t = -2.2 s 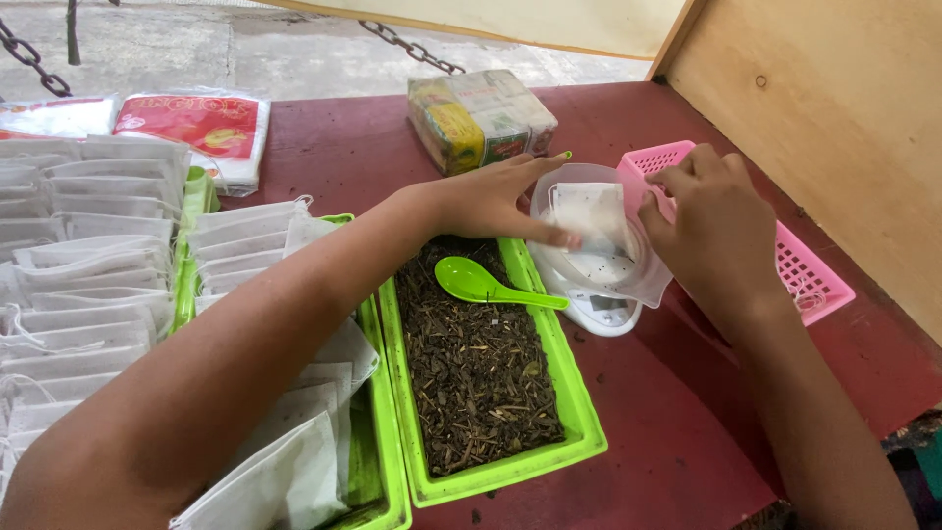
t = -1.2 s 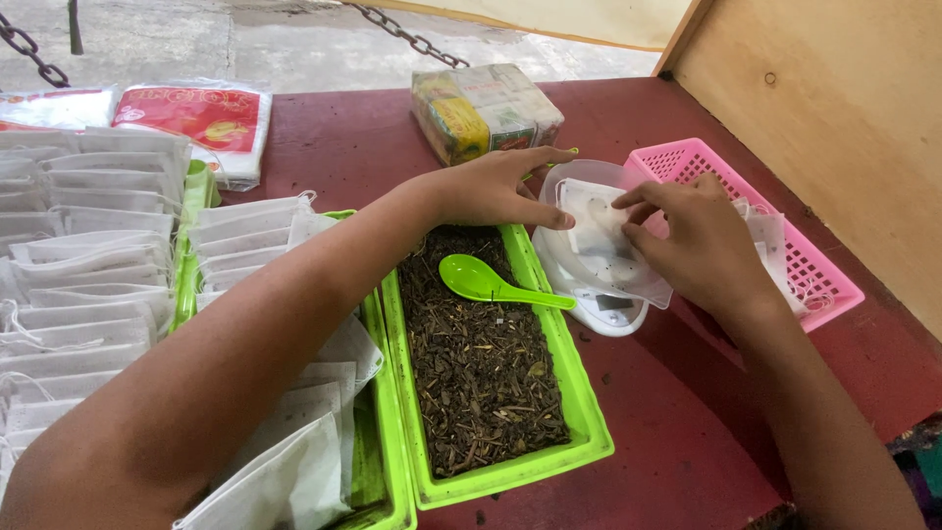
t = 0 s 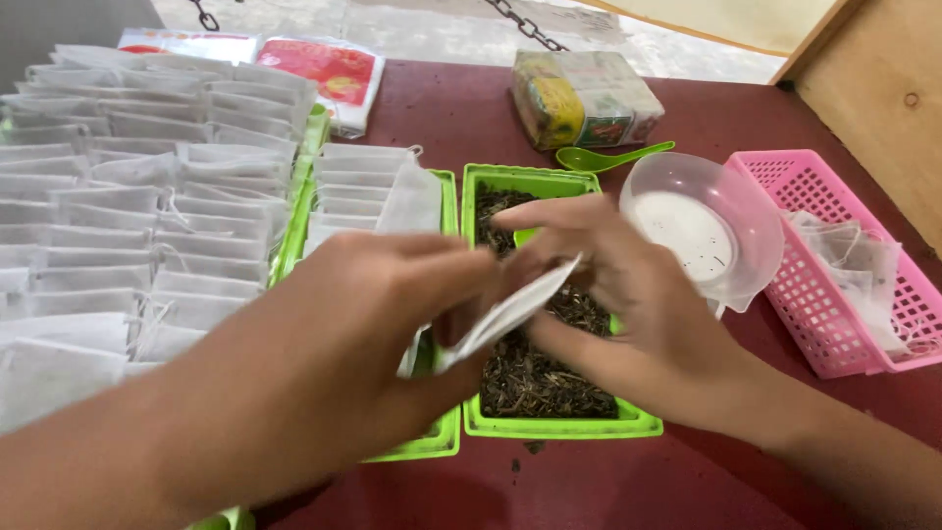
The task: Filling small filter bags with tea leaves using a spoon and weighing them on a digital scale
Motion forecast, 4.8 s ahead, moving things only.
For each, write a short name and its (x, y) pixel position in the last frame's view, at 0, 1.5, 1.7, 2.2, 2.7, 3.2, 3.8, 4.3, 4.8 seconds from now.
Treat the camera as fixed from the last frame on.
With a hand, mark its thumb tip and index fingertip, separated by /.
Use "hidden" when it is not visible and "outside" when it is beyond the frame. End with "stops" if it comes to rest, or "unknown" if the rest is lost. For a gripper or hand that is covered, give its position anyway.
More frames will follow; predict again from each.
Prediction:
white filter bag filled with tea: (508, 312) (446, 369) stops
white drawstring filter bag: hidden (845, 251) (850, 242) (852, 177) (689, 216) (557, 266) (546, 279) (530, 271) (591, 250)
left hand: (482, 358)/(473, 353) (809, 276)/(809, 235) (865, 255)/(806, 251) (829, 194)/(827, 160) (648, 221)/(614, 218) (577, 241)/(583, 198) (564, 219)/(558, 223) (547, 187)/(556, 177) (586, 265)/(579, 249)
right hand: (511, 321)/(501, 217) (853, 291)/(851, 265) (888, 293)/(884, 299) (894, 175)/(913, 185) (704, 228)/(714, 183) (599, 244)/(608, 241) (590, 275)/(606, 246) (591, 274)/(582, 273) (598, 275)/(605, 262)

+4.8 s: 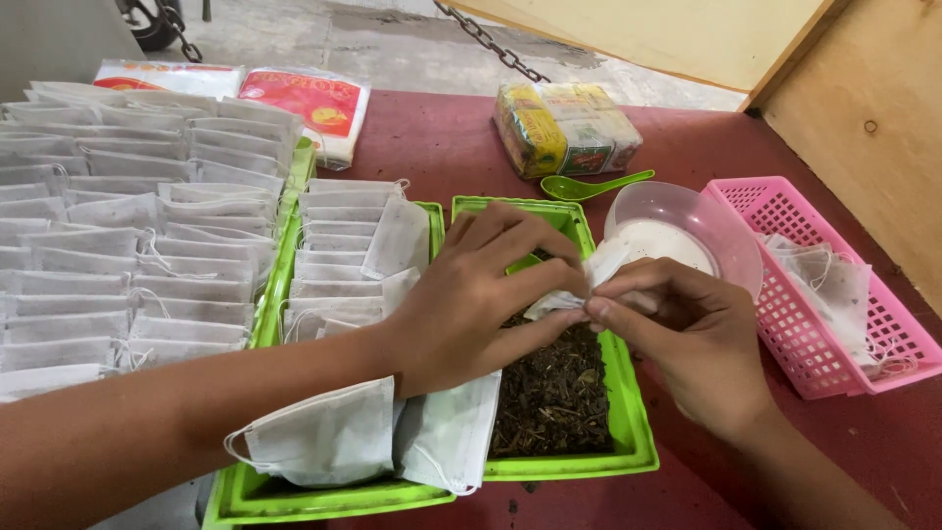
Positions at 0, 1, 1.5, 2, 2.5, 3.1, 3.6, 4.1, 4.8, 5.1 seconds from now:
white drawstring filter bag: (586, 286) (560, 274) (567, 287) (570, 306) (591, 281) (562, 315) (550, 289) (504, 226) (511, 237) (514, 240)
green plastic spoon: (523, 266) (523, 266) (523, 266) (523, 266) (523, 266) (523, 266) (523, 266) (565, 262) (571, 307) (580, 346)
left hand: (586, 306)/(578, 291) (560, 280)/(580, 238) (550, 323)/(592, 211) (546, 313)/(613, 225) (499, 292)/(601, 218) (553, 350)/(584, 276) (547, 326)/(571, 251) (499, 247)/(517, 189) (505, 264)/(538, 195) (507, 267)/(538, 201)
right hand: (594, 310)/(601, 297) (601, 310)/(588, 297) (595, 315)/(599, 307) (594, 320)/(595, 301) (607, 298)/(632, 281) (589, 315)/(586, 316) (612, 295)/(635, 285) (612, 296)/(602, 264) (635, 297)/(612, 288) (626, 306)/(605, 315)

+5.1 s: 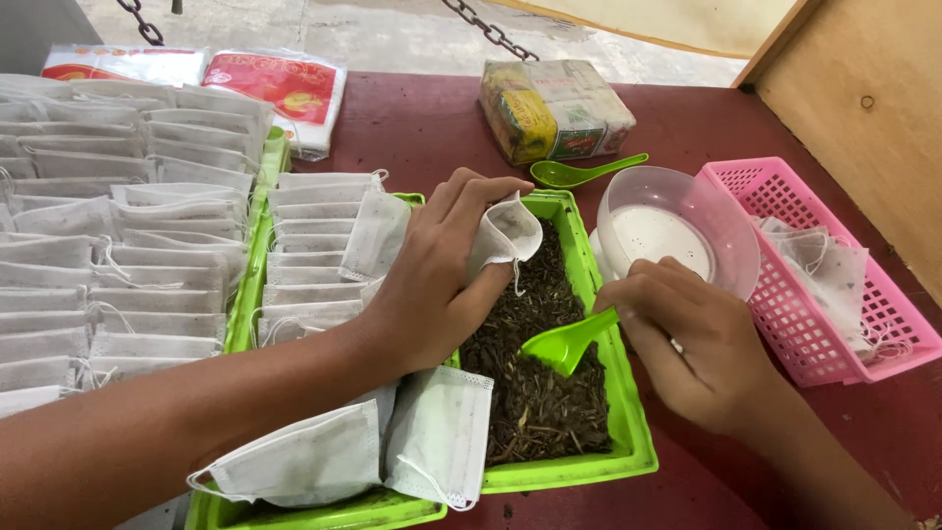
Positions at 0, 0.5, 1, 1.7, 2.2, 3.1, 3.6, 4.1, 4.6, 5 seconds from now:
white drawstring filter bag: (503, 237) (505, 239) (504, 238) (504, 239) (505, 238) (505, 236) (507, 234) (524, 257) (533, 271) (530, 267)
green plastic spoon: (574, 340) (571, 352) (590, 285) (565, 340) (560, 317) (547, 324) (568, 334) (614, 310) (654, 286) (636, 274)
left hand: (497, 267)/(529, 196) (499, 266)/(529, 199) (495, 263)/(529, 197) (500, 268)/(529, 198) (495, 265)/(528, 198) (493, 266)/(527, 198) (503, 267)/(527, 190) (508, 292)/(549, 194) (524, 302)/(554, 227) (526, 308)/(550, 224)
right hand: (624, 306)/(602, 315) (606, 311)/(579, 320) (671, 262)/(644, 265) (610, 321)/(580, 323) (627, 295)/(601, 295) (623, 311)/(581, 325) (623, 307)/(587, 310) (698, 262)/(665, 274) (767, 252)/(726, 242) (741, 240)/(700, 242)

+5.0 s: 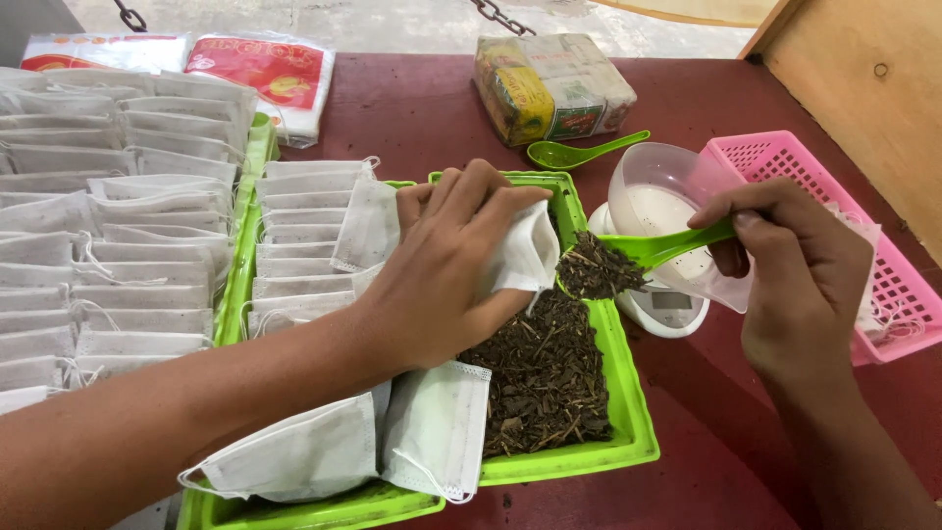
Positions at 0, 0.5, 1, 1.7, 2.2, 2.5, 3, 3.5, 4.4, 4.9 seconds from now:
white drawstring filter bag: (523, 252) (509, 237) (524, 252) (515, 278) (505, 263) (483, 256) (488, 292) (540, 338) (600, 238) (607, 228)
green plastic spoon: (633, 256) (596, 280) (644, 264) (550, 272) (608, 238) (608, 203) (551, 323) (547, 322) stops
left hand: (520, 294)/(542, 205) (501, 278)/(527, 179) (513, 287)/(548, 193) (552, 305)/(553, 255) (541, 274)/(550, 230) (487, 234)/(530, 199) (490, 267)/(568, 178) (534, 344)/(630, 254) (555, 295)/(531, 279) (555, 291)/(516, 276)
right hand: (743, 218)/(700, 222) (687, 233)/(651, 247) (754, 228)/(710, 225) (605, 290)/(614, 281) (675, 275)/(702, 296) (654, 249)/(668, 256) (582, 303)/(594, 309) (565, 340)/(565, 326) (605, 275)/(607, 224) (596, 286)/(606, 222)

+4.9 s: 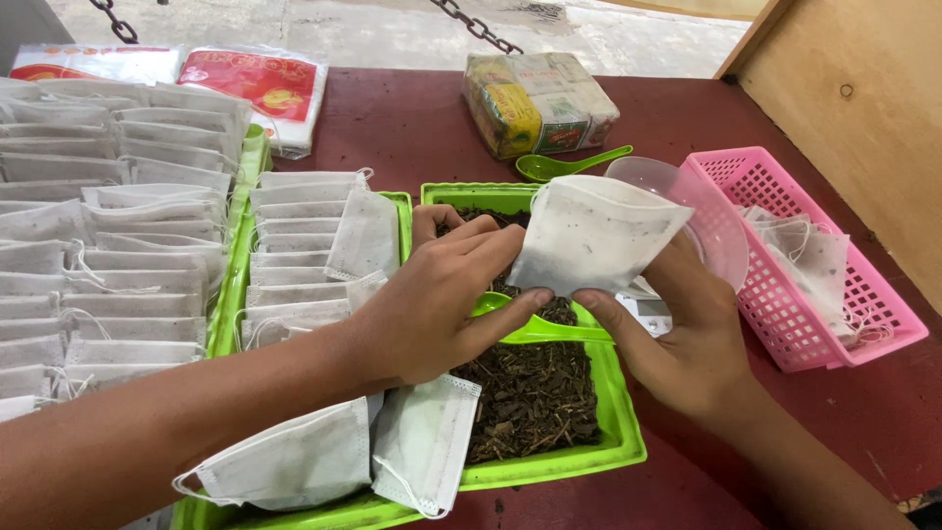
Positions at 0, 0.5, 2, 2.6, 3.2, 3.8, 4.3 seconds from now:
white drawstring filter bag: (596, 237) (594, 243) (588, 296) (583, 281) (589, 284) (727, 159) (662, 211)
left hand: (547, 297)/(510, 284) (538, 288)/(517, 286) (545, 303)/(531, 302) (547, 297)/(540, 286) (554, 293)/(556, 285) (696, 183)/(657, 171) (642, 225)/(623, 201)
right hand: (586, 293)/(595, 231) (580, 302)/(578, 292) (570, 311)/(564, 299) (572, 308)/(574, 289) (584, 300)/(586, 290) (733, 201)/(743, 211) (677, 244)/(696, 184)

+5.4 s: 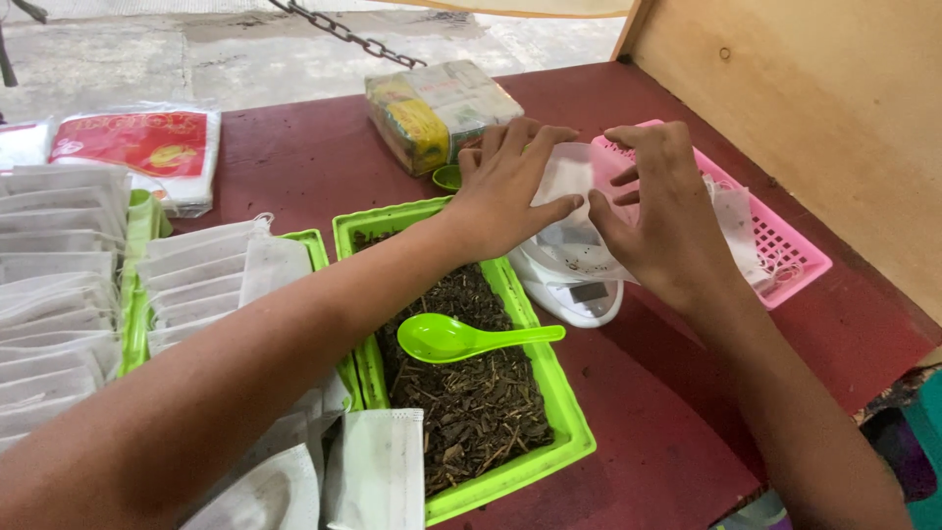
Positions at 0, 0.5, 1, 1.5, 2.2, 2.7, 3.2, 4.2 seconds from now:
white drawstring filter bag: (564, 191) (568, 211) (568, 211) (566, 210) (565, 212) (565, 216) (565, 216) (573, 218)
left hand: (578, 200)/(573, 139) (585, 179)/(578, 138) (580, 184)/(576, 153) (583, 181)/(581, 155) (585, 196)/(573, 167) (576, 204)/(567, 170) (579, 212)/(569, 170) (574, 211)/(555, 208)
right hand: (599, 199)/(608, 135) (579, 193)/(583, 166) (572, 198)/(573, 169) (568, 205)/(573, 170) (586, 201)/(571, 169) (619, 172)/(605, 155) (596, 189)/(591, 180) (611, 203)/(587, 210)

